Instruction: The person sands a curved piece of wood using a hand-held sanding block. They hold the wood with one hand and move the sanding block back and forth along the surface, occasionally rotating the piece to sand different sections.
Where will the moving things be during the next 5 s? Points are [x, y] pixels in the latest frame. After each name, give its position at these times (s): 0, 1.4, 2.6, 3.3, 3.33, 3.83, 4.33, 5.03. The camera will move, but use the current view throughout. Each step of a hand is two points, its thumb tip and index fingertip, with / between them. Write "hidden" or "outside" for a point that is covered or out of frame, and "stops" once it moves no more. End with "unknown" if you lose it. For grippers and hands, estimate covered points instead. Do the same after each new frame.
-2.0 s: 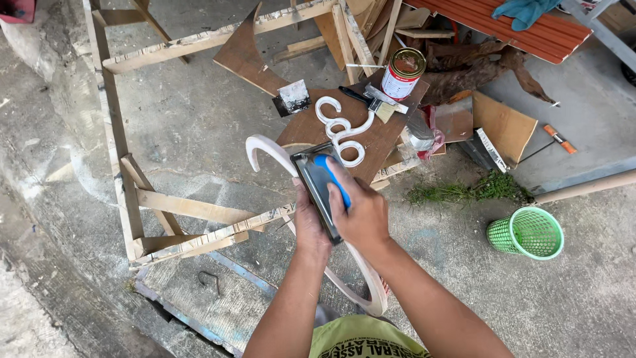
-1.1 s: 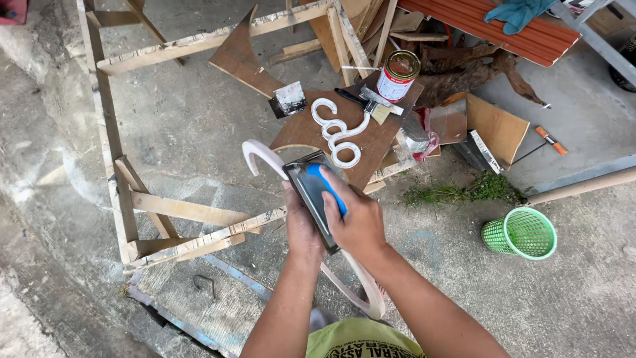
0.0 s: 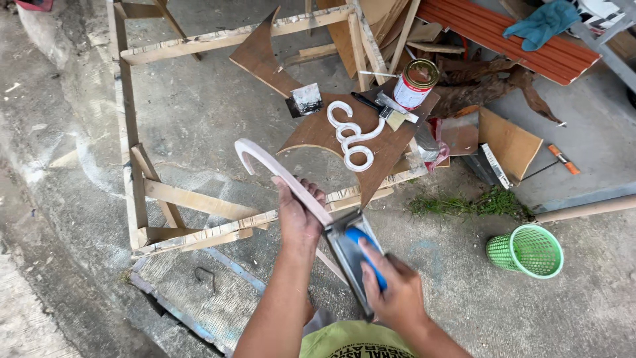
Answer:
curved C-shaped wooden piece: [313, 206] [328, 212] [344, 208] [306, 196] [304, 197] [261, 249] [237, 294] [296, 316]
blue-handled sanding block: [358, 259] [376, 239] [316, 149] [312, 110] [309, 101] [262, 161] [227, 225] [286, 238]
left hand: [283, 178]/[297, 182] [272, 158]/[293, 163] [330, 199]/[350, 219] [301, 225]/[321, 244] [298, 228]/[320, 248] [252, 265]/[276, 291] [230, 321]/[250, 350] outside
right hand: [366, 267]/[363, 242] [357, 283]/[371, 257] [321, 145]/[322, 108] [322, 101]/[327, 81] [319, 97]/[325, 79] [274, 153]/[276, 128] [237, 219]/[229, 181] [283, 224]/[262, 203]

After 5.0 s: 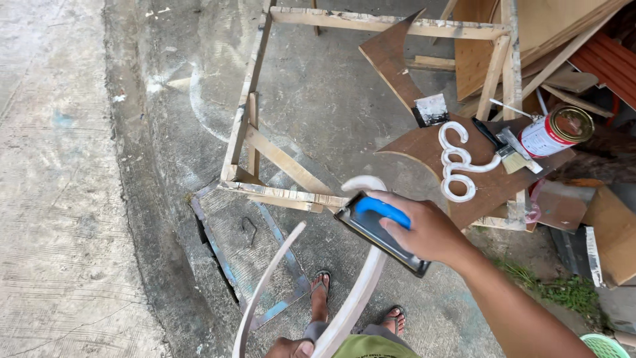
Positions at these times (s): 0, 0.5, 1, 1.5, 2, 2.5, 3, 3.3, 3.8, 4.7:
curved C-shaped wooden piece: [353, 303] [258, 275] [127, 236] [131, 248] [212, 259] [313, 240] [345, 221] [315, 237] [349, 201] [366, 195]
blue-handled sanding block: [381, 229] [383, 180] [378, 206] [380, 230] [358, 251] [356, 269] [384, 232] [400, 225] [400, 272] [409, 268]
right hand: [385, 214]/[369, 187] [375, 172]/[371, 158] [379, 198]/[379, 180] [380, 224]/[372, 213] [358, 245]/[347, 244] [347, 314]/[340, 300] [360, 280]/[362, 264] [408, 232]/[413, 193] [407, 281]/[406, 249] [418, 270]/[426, 239]

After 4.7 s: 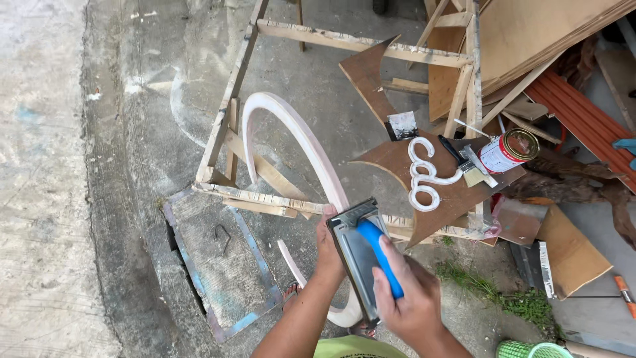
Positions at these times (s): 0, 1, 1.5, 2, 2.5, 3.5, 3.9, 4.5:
curved C-shaped wooden piece: [336, 194] [329, 184] [332, 185] [331, 185] [339, 191] [341, 209] [331, 186] [327, 175]
blue-handled sanding block: [368, 257] [370, 223] [360, 205] [359, 212] [357, 194] [330, 150] [357, 235] [356, 223]
left hand: [328, 209]/[346, 223] [324, 210]/[335, 215] [327, 213]/[340, 216] [327, 213]/[347, 224] [339, 223]/[362, 236] [332, 223]/[345, 237] [322, 183]/[341, 204] [319, 173]/[333, 185]
right hand: [376, 259]/[383, 228] [377, 230]/[382, 201] [371, 209]/[375, 178] [370, 215]/[374, 180] [367, 190]/[363, 152] [335, 145]/[332, 115] [363, 239]/[363, 204] [363, 227]/[363, 192]

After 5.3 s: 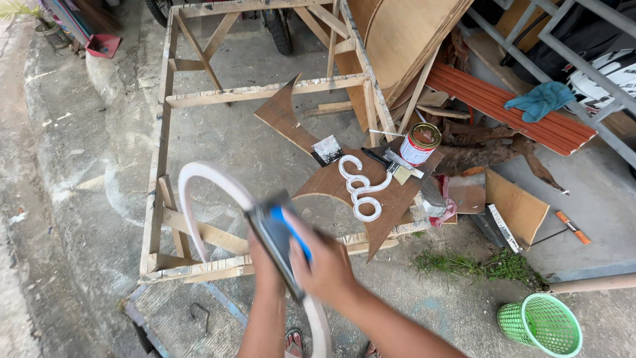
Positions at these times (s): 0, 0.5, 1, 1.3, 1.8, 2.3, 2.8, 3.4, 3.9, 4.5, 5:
curved C-shaped wooden piece: [266, 227] [265, 224] [283, 227] [268, 215] [271, 228] [268, 233] [261, 211] [306, 228] [301, 227] [284, 219] [281, 216]
blue-handled sanding block: [283, 242] [296, 258] [316, 280] [303, 253] [301, 287] [292, 303] [298, 281] [340, 307] [323, 295] [283, 241] [282, 230]
left hand: [246, 222]/[273, 228] [233, 203]/[260, 215] [245, 193]/[263, 189] [272, 221]/[277, 214] [245, 216]/[266, 227] [240, 213]/[268, 219] [259, 222]/[276, 233] [275, 193]/[300, 215] [271, 191]/[296, 208] [262, 181]/[277, 196] [257, 179]/[279, 188]
right hand: [296, 245]/[284, 213] [304, 260]/[296, 230] [320, 295]/[314, 273] [307, 255]/[317, 223] [306, 286]/[305, 252] [297, 301]/[300, 269] [304, 286]/[313, 254] [344, 313]/[353, 285] [331, 295]/[326, 265] [295, 246]/[293, 218] [290, 235]/[292, 205]

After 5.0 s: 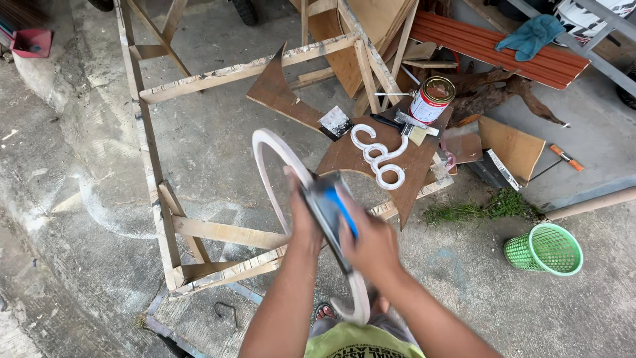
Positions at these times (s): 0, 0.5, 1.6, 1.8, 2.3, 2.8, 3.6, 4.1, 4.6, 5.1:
curved C-shaped wooden piece: [320, 204] [315, 199] [327, 228] [337, 231] [340, 212] [343, 211] [346, 206] [346, 211] [341, 217] [350, 222]
blue-handled sanding block: [334, 219] [331, 201] [400, 236] [377, 245] [382, 196] [375, 234] [336, 166] [334, 136] [328, 151] [346, 180]
left hand: [285, 169]/[311, 174] [279, 162]/[301, 169] [273, 160]/[294, 169] [279, 162]/[300, 172] [312, 188]/[337, 194] [325, 190]/[342, 189] [326, 188]/[341, 189] [326, 198]/[356, 218] [317, 191]/[341, 207] [315, 186]/[342, 181]
right hand: [343, 223]/[340, 190] [341, 209]/[338, 178] [383, 264]/[379, 254] [365, 287]/[373, 279] [375, 219]/[375, 198] [380, 237]/[368, 209] [347, 164]/[338, 133] [339, 136]/[335, 106] [335, 149]/[329, 117] [355, 182]/[355, 149]

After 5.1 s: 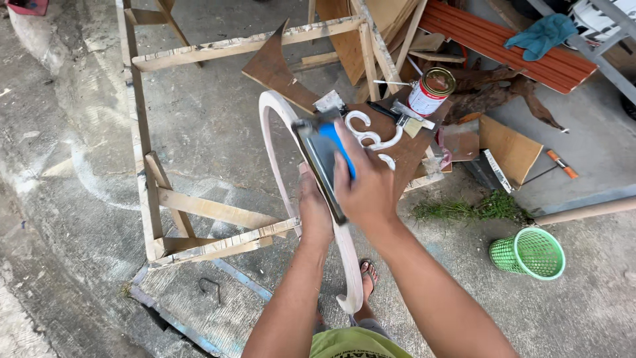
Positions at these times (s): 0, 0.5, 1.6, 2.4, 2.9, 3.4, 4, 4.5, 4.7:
curved C-shaped wooden piece: [333, 207] [342, 207] [334, 196] [327, 200] [312, 194] [315, 198] [303, 200] [336, 224] [348, 217]
blue-handled sanding block: [328, 162] [344, 179] [338, 162] [317, 161] [334, 243] [348, 255] [384, 269] [375, 251] [382, 235]
left hand: [300, 167]/[328, 165] [303, 165]/[333, 171] [306, 175]/[321, 182] [318, 194]/[328, 198] [284, 155]/[309, 171] [278, 145]/[306, 157] [267, 149]/[286, 164] [285, 151]/[312, 157] [308, 168]/[344, 173]
right hand: [337, 165]/[340, 131] [354, 185]/[357, 153] [347, 162]/[342, 127] [329, 156]/[313, 126] [341, 243]/[339, 218] [354, 257]/[351, 238] [386, 281]/[387, 263] [357, 291]/[373, 289] [361, 272]/[374, 271]

